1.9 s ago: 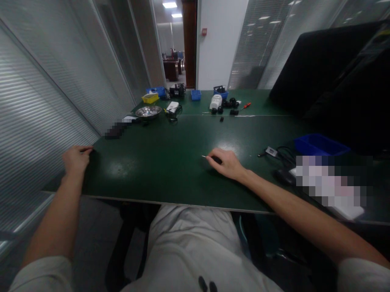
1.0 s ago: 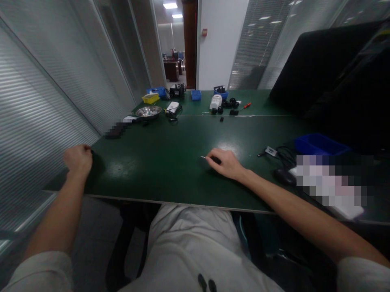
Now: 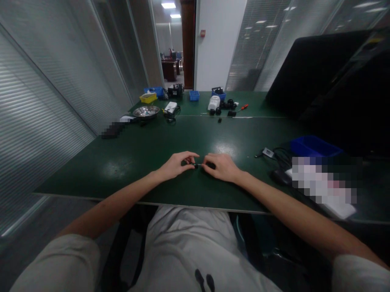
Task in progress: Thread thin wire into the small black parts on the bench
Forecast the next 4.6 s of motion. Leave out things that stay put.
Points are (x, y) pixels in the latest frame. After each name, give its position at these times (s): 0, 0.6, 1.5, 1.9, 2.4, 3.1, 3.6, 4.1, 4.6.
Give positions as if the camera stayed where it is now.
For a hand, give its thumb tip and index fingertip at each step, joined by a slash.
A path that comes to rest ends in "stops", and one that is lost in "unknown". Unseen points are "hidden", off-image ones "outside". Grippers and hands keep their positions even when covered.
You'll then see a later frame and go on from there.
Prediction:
small black plastic part: (196, 166) (196, 166) (197, 166) (197, 167) (198, 166) (194, 162) (189, 161) (148, 149) (99, 149)
left hand: (195, 168)/(200, 158) (195, 167)/(196, 165) (194, 165)/(197, 165) (195, 166)/(197, 165) (195, 166)/(197, 165) (192, 164)/(196, 158) (186, 161)/(190, 160) (146, 152)/(149, 148) (101, 153)/(101, 147)

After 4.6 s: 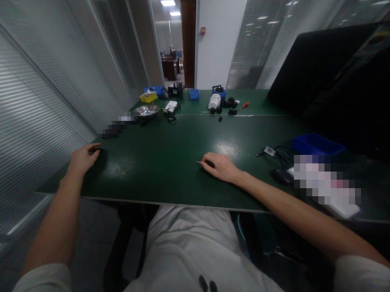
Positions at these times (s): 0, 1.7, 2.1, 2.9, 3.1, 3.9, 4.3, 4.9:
small black plastic part: (99, 148) (98, 151) (97, 151) (97, 151) (99, 150) (196, 162) (199, 160) (199, 163)
left hand: (101, 152)/(100, 147) (95, 152)/(92, 150) (96, 153)/(94, 149) (98, 150)/(97, 148) (101, 149)/(97, 151) (195, 160)/(195, 160) (197, 160)/(200, 158) (198, 165)/(200, 161)

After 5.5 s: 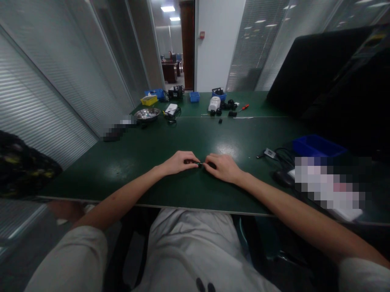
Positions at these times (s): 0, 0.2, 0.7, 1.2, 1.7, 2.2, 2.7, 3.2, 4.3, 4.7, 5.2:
small black plastic part: (200, 165) (200, 165) (200, 163) (201, 164) (200, 163) (201, 164) (197, 164) (200, 162) (121, 148) (107, 150) (104, 150)
left hand: (198, 167)/(201, 163) (198, 167)/(201, 164) (197, 164)/(201, 162) (197, 166)/(202, 164) (198, 165)/(202, 164) (199, 165)/(201, 164) (194, 158)/(195, 156) (198, 165)/(199, 162) (123, 148)/(122, 145) (105, 151)/(105, 149) (101, 151)/(100, 149)

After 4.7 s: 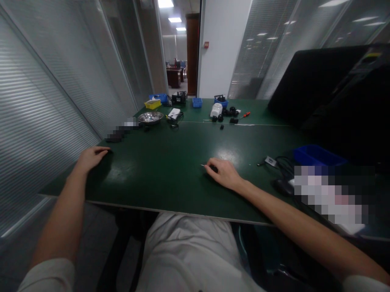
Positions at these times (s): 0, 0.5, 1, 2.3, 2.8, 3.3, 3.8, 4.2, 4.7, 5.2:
small black plastic part: (110, 151) (106, 151) (106, 151) (107, 151) (109, 152) (195, 168) (199, 171) stops
left hand: (107, 152)/(107, 150) (103, 152)/(102, 150) (104, 152)/(107, 150) (104, 152)/(104, 150) (108, 152)/(106, 151) (193, 170)/(192, 169) (198, 172)/(201, 165) (197, 171)/(200, 169) stops

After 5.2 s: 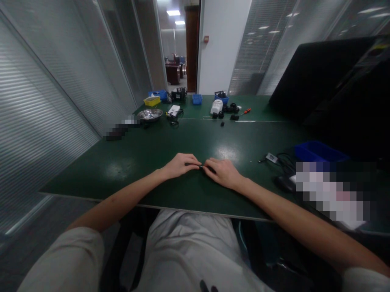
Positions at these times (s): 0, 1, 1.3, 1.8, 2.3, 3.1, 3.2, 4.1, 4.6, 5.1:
small black plastic part: (200, 167) (197, 166) (200, 165) (192, 163) (105, 150) (102, 148) stops
left hand: (199, 169)/(203, 166) (195, 162)/(199, 159) (199, 171)/(204, 164) (189, 163)/(193, 160) (105, 150)/(102, 148) (102, 149)/(100, 147) (102, 149)/(100, 147) (102, 150)/(98, 149) stops

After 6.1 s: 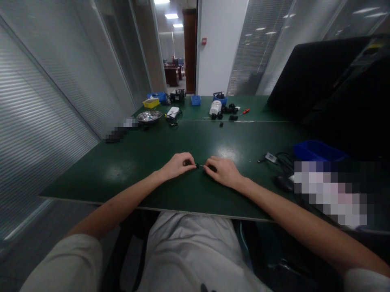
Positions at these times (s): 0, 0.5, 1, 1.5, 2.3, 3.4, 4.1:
small black plastic part: (197, 166) (200, 169) (200, 169) (200, 170) (195, 169) (191, 163) (100, 151)
left hand: (196, 168)/(194, 167) (198, 170)/(198, 167) (198, 170)/(201, 167) (199, 170)/(201, 169) (194, 162)/(198, 163) (188, 164)/(191, 161) (99, 153)/(98, 151)

